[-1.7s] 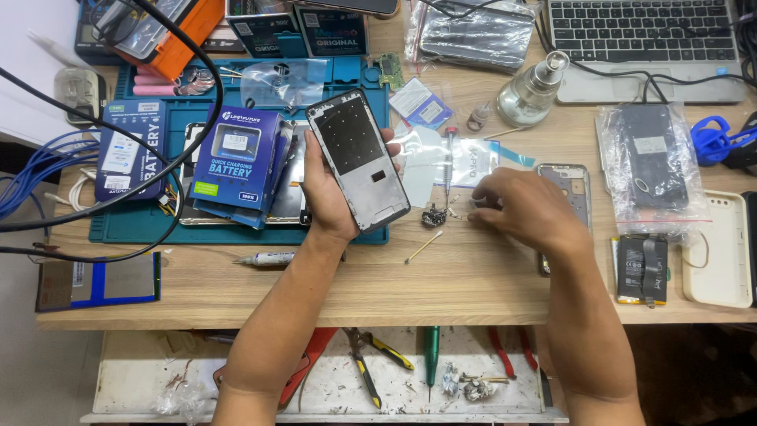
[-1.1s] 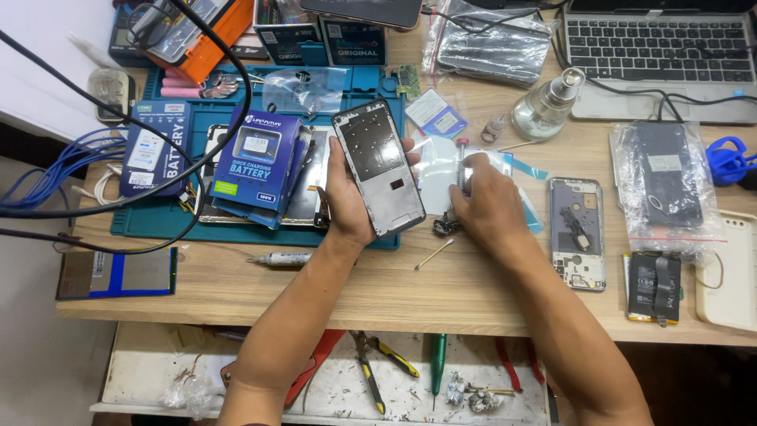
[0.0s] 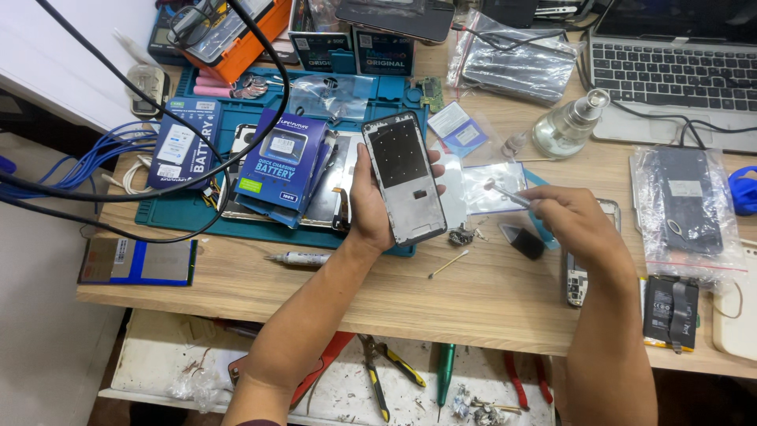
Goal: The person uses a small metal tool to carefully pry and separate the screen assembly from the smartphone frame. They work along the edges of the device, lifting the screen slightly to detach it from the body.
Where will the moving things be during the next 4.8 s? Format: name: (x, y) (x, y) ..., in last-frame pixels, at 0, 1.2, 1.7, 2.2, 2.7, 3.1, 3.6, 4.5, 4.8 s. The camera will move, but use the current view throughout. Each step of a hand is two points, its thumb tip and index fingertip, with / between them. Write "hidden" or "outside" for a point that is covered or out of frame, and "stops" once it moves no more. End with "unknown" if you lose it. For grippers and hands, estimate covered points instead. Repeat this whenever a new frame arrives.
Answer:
smartphone frame with black and silver plate: (405, 178) (399, 176) (388, 174) (386, 175) (387, 175) (399, 180) (413, 189) (425, 199) (422, 197)
precision screwdriver with red cap: (511, 196) (473, 221) (486, 220) (482, 222) (478, 222) (471, 226) (476, 223) (491, 224) (490, 227)
left hand: (361, 152)/(423, 146) (360, 152)/(413, 144) (338, 150)/(400, 135) (336, 150)/(396, 135) (337, 151)/(397, 135) (355, 154)/(415, 145) (374, 160)/(433, 154) (392, 170)/(448, 165) (387, 167)/(443, 162)
right hand: (543, 214)/(519, 209) (431, 224)/(434, 210) (451, 213)/(461, 205) (451, 217)/(458, 208) (446, 215)/(451, 209) (443, 212)/(448, 209) (444, 203)/(450, 202) (455, 201)/(462, 207) (453, 205)/(461, 213)

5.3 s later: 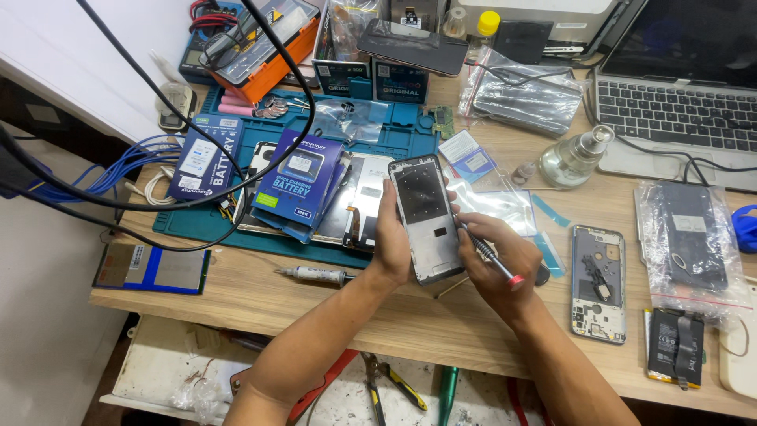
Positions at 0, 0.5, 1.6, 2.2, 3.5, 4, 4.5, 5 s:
smartphone frame with black and silver plate: (427, 219) (424, 217) (432, 223) (427, 221) (433, 224) (412, 206) (417, 210) (419, 211)
precision screwdriver with red cap: (491, 257) (487, 260) (507, 258) (488, 262) (532, 251) (550, 213) (577, 213) (555, 209)
left hand: (391, 187)/(447, 186) (389, 187)/(444, 186) (398, 194)/(451, 191) (392, 192)/(449, 189) (399, 193)/(453, 191) (373, 179)/(428, 171) (379, 183)/(436, 176) (382, 183)/(438, 178)
right hand: (460, 233)/(467, 238) (461, 237)/(467, 243) (466, 235)/(470, 243) (463, 236)/(469, 242) (488, 220)/(492, 218) (539, 241)/(546, 226) (558, 233)/(566, 220) (564, 251)/(562, 246)

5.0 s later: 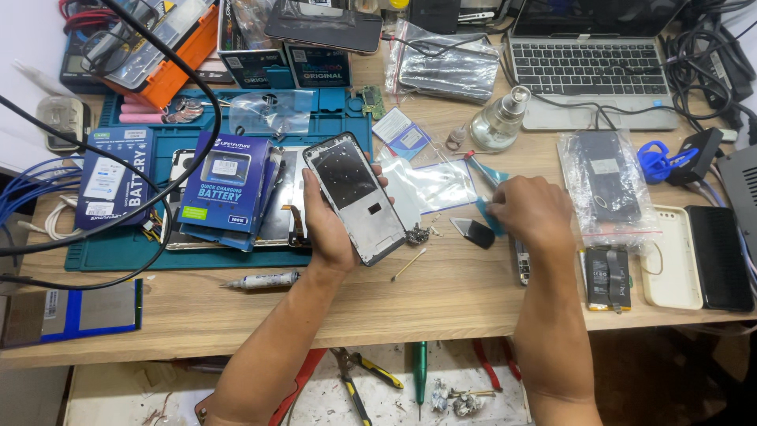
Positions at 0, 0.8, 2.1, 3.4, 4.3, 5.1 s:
smartphone frame with black and silver plate: (355, 198) (358, 200) (342, 195) (374, 211) (411, 232) (409, 232)
small thin metal blade: hidden (451, 179) (393, 211) (400, 201) (434, 181) (430, 191)
gray phone back housing: (522, 257) (540, 225) (539, 234) stops
left hand: (311, 176)/(369, 161) (312, 178)/(368, 164) (287, 184)/(341, 157) (336, 196)/(387, 178) (394, 204)/(432, 194) (391, 210)/(428, 190)
right hand: (501, 212)/(499, 207) (460, 197)/(452, 182) (402, 220)/(395, 214) (409, 215)/(403, 208) (443, 190)/(437, 182) (438, 200)/(432, 192)

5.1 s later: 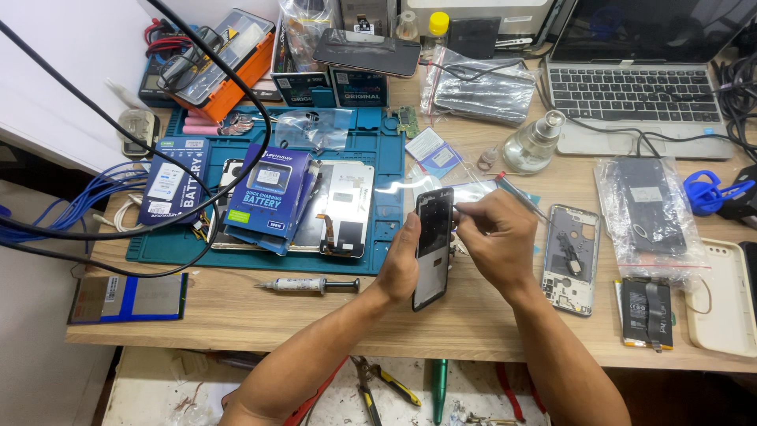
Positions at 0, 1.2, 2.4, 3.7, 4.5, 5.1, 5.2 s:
smartphone frame with black and silver plate: (433, 247) (428, 242) (425, 244) (418, 236) (374, 208) (409, 232) (413, 235)
small thin metal blade: (457, 209) (451, 210) (457, 208) (440, 215) (411, 244) (428, 224) (432, 222)
left hand: (417, 226)/(454, 208) (412, 222)/(453, 212) (405, 218)/(450, 225) (395, 208)/(444, 208) (342, 192)/(393, 186) (389, 207)/(431, 206) (393, 206)/(431, 194)
right hand: (463, 219)/(458, 210) (460, 222)/(453, 213) (459, 209)/(461, 206) (448, 222)/(451, 220) (418, 246)/(420, 246) (437, 226)/(439, 227) (441, 222)/(443, 224)

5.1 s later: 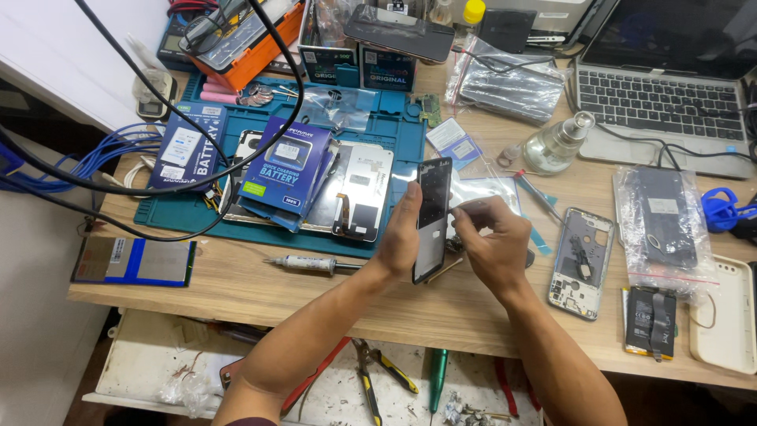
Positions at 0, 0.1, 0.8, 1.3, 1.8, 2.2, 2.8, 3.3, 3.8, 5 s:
smartphone frame with black and silver plate: (432, 219) (437, 222) (443, 230) (412, 202) (394, 191) (398, 196) (383, 192) (385, 193) (414, 206) (451, 245)
small thin metal blade: (451, 213) (456, 212) (464, 209) (435, 231) (428, 235) (430, 229) (441, 224) (440, 222) (455, 211) (481, 190)
left hand: (416, 191)/(455, 195) (421, 190)/(458, 183) (435, 193)/(474, 187) (384, 173)/(430, 184) (360, 172)/(414, 169) (367, 204)/(409, 170) (338, 175)/(383, 158) (343, 177)/(386, 160) (377, 185)/(420, 177) (435, 208)/(475, 207)
right hand: (460, 216)/(462, 217) (465, 212)/(467, 215) (473, 211)/(477, 212) (442, 230)/(445, 231) (434, 236)/(437, 237) (443, 228)/(447, 229) (449, 223)/(453, 223) (446, 226)/(453, 227) (464, 214)/(467, 215) (487, 198)/(484, 201)

